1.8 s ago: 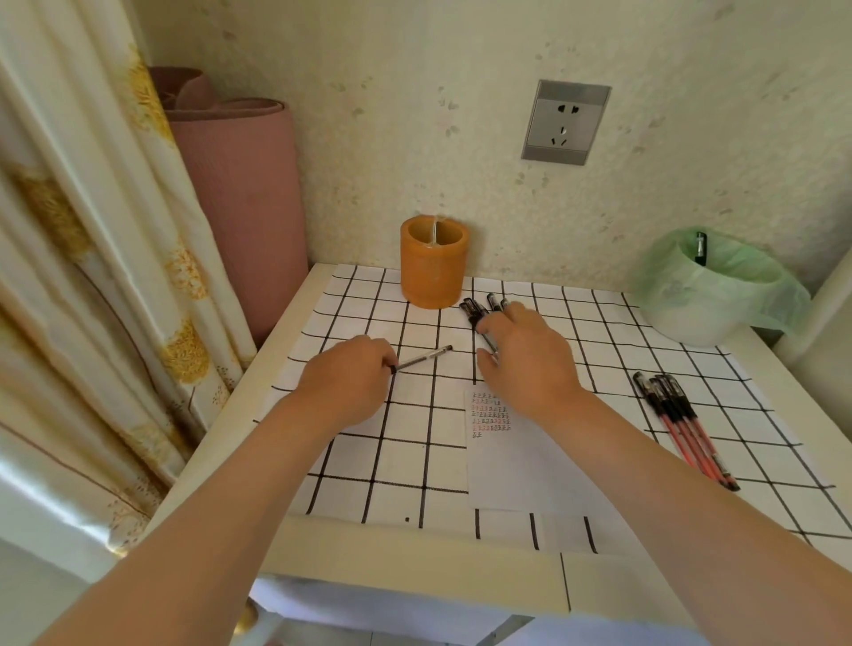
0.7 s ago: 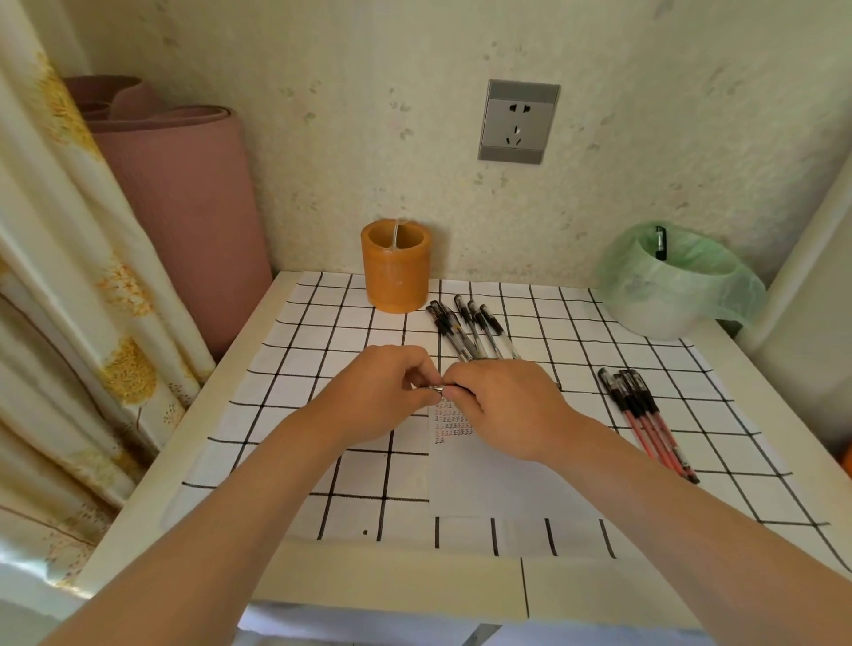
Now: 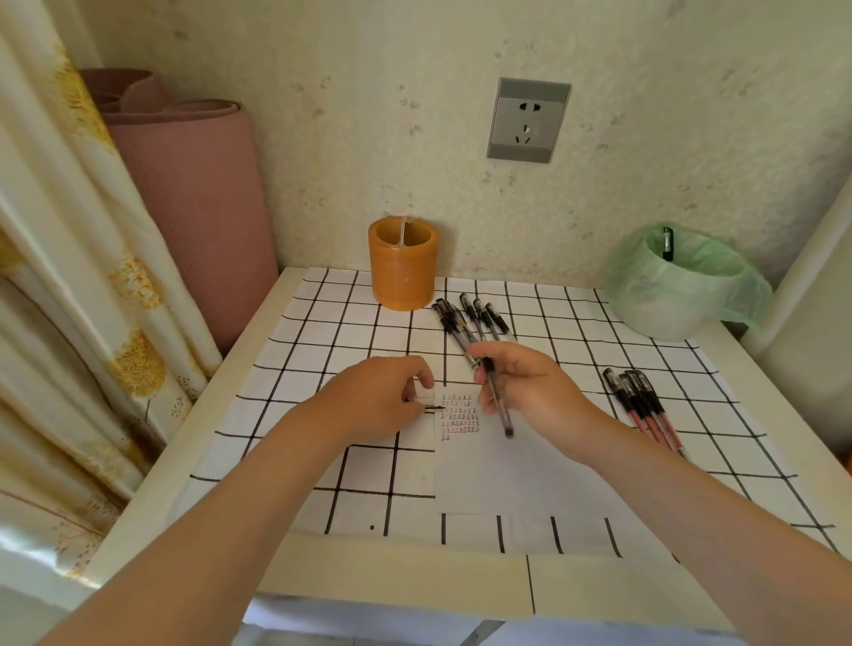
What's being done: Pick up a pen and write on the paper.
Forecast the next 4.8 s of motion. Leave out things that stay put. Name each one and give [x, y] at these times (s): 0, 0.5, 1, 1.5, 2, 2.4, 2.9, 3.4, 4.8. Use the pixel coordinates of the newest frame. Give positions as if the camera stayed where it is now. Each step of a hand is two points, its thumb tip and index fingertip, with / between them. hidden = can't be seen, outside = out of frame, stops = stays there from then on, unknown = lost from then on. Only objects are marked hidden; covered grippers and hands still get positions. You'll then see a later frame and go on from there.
black gel pen: [497, 394] [523, 412] [515, 418] [513, 424] [515, 425] [514, 425] [514, 427] [512, 388] [473, 382]
clear pen cap with black clip: [431, 408] [428, 409] [431, 409] [431, 409] [432, 409] [432, 409] [431, 408] [432, 406] [454, 383]
left hand: [420, 401]/[430, 387] [440, 414]/[435, 398] [446, 419]/[434, 396] [445, 420]/[433, 397] [446, 419]/[434, 395] [446, 421]/[434, 396] [446, 420]/[435, 397] [432, 401]/[433, 392] [457, 373]/[453, 375]
right hand: [503, 391]/[467, 358] [472, 420]/[475, 412] [462, 431]/[473, 430] [463, 437]/[476, 432] [463, 437]/[475, 432] [462, 436]/[475, 433] [463, 442]/[475, 435] [477, 387]/[458, 373] [444, 395]/[465, 394]

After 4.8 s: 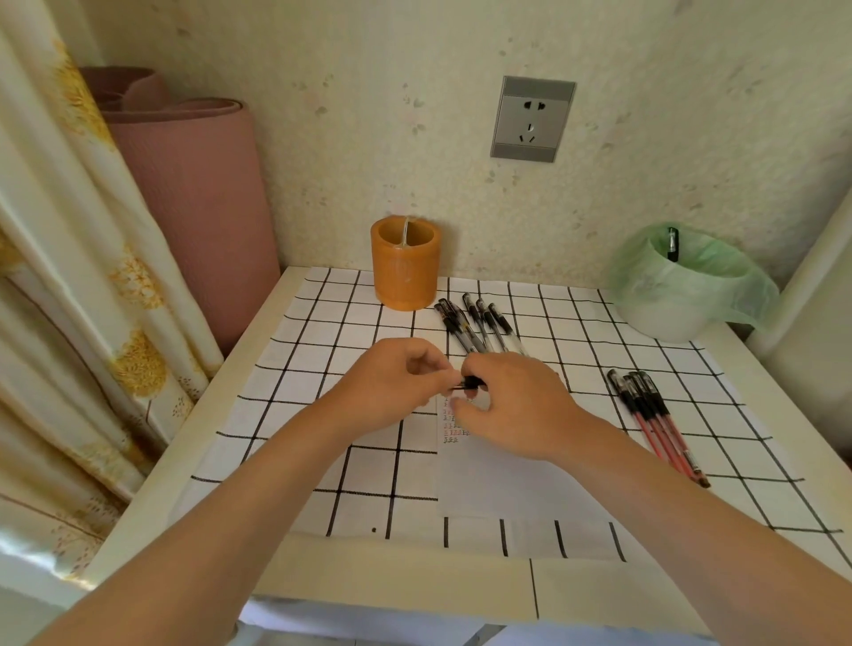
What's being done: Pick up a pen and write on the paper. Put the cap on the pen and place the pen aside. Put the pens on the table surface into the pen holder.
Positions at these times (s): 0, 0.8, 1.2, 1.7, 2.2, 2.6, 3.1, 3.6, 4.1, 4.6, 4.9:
black gel pen: [477, 384] [434, 356] [459, 334] hidden hidden hidden hidden hidden hidden hidden hidden
clear pen cap with black clip: [457, 385] [407, 341] hidden hidden hidden hidden hidden hidden hidden hidden hidden
bunch of black pens: [463, 330] [463, 330] [463, 330] [442, 319] [428, 321] [403, 272] [382, 178] [383, 184] [395, 208] [393, 219] [393, 224]
left hand: [460, 374]/[456, 376] [402, 311]/[404, 318] [405, 345]/[400, 324] [436, 333]/[429, 307] [436, 334]/[424, 301] [413, 253]/[411, 235] [380, 139]/[373, 117] [369, 187]/[371, 162] [375, 192]/[368, 174] [369, 216]/[381, 185] [364, 211]/[368, 179]
right hand: [446, 397]/[468, 396] [459, 382]/[446, 368] [469, 357]/[470, 368] [456, 338]/[472, 341] [463, 346]/[460, 336] [408, 305]/[415, 311] [373, 187]/[372, 195] [375, 194]/[377, 208] [391, 188]/[390, 168] [384, 159]/[372, 147] [383, 206]/[388, 199]

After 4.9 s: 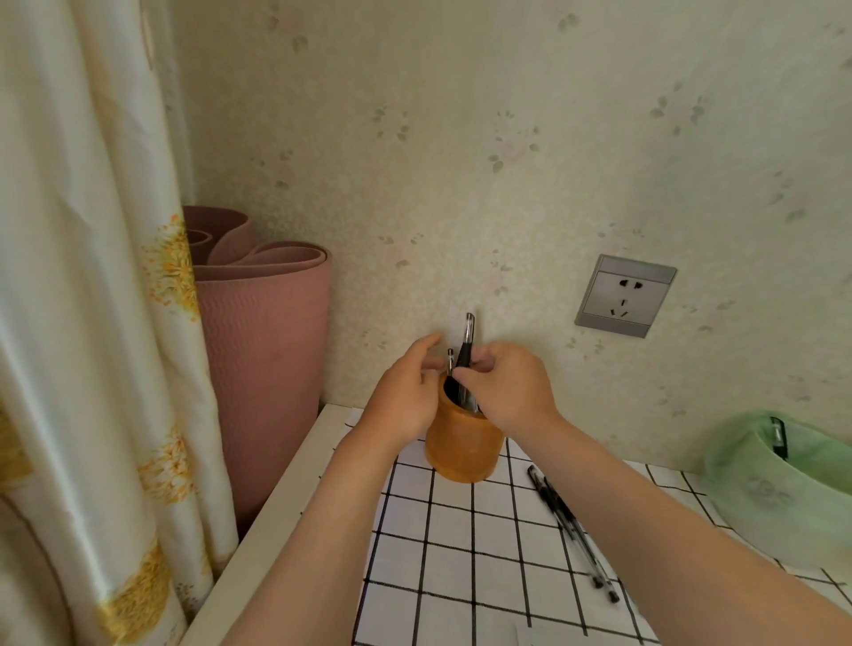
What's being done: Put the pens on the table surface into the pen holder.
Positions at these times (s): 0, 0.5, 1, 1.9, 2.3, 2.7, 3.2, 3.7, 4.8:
bunch of black pens: [459, 380] [460, 381] [455, 382] [455, 382] [455, 382] [455, 382] hidden hidden [482, 383]
bunch of black pens: [570, 525] [570, 525] [611, 551] [568, 482] [525, 364] [483, 344] [460, 383] [459, 379] hidden
left hand: [432, 367]/[439, 331] [441, 373]/[448, 340] [552, 475]/[570, 462] [542, 455]/[548, 439] [472, 330]/[464, 299] [434, 364]/[438, 340] [444, 370]/[456, 343] [443, 374]/[434, 320] [503, 373]/[503, 367]
right hand: [456, 365]/[460, 356] [497, 370]/[479, 343] [566, 523]/[588, 517] [554, 490]/[543, 483] [496, 363]/[492, 353] [468, 341]/[471, 336] [470, 363]/[455, 349] [480, 368]/[469, 339] [538, 412]/[513, 388]

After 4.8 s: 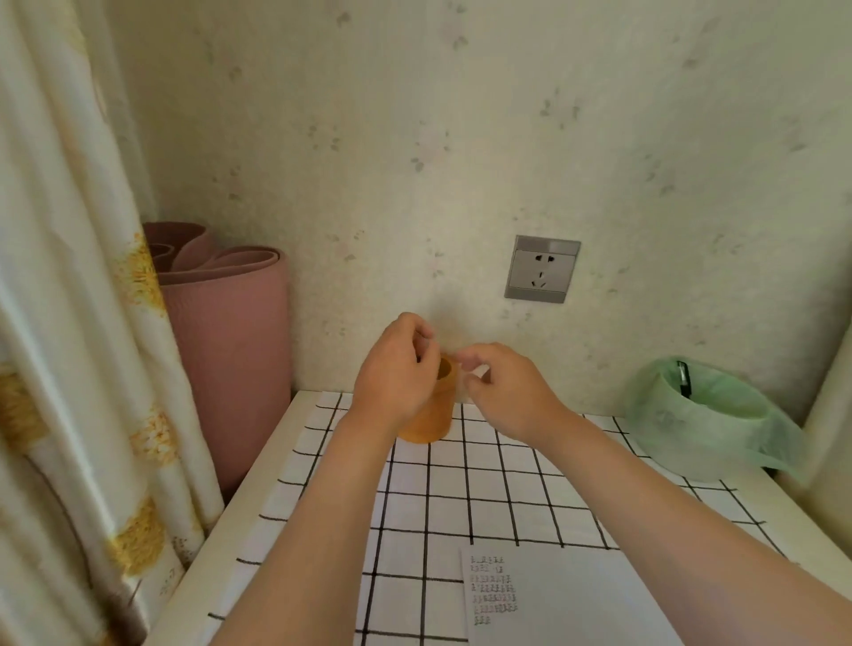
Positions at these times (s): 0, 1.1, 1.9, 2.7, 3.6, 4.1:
bunch of black pens: [426, 354] [405, 355] stops
bunch of red pens: hidden [696, 572] [602, 476] [469, 323] [437, 353] [438, 352]
left hand: [433, 341]/[433, 336] [643, 537]/[653, 517] [594, 412]/[595, 414] [386, 335]/[391, 311] [406, 365]/[393, 318] [408, 361]/[385, 313]
right hand: [465, 370]/[445, 353] [692, 581]/[696, 545] [582, 474]/[575, 468] [452, 322]/[457, 311] [427, 346]/[450, 307] [433, 346]/[448, 301]

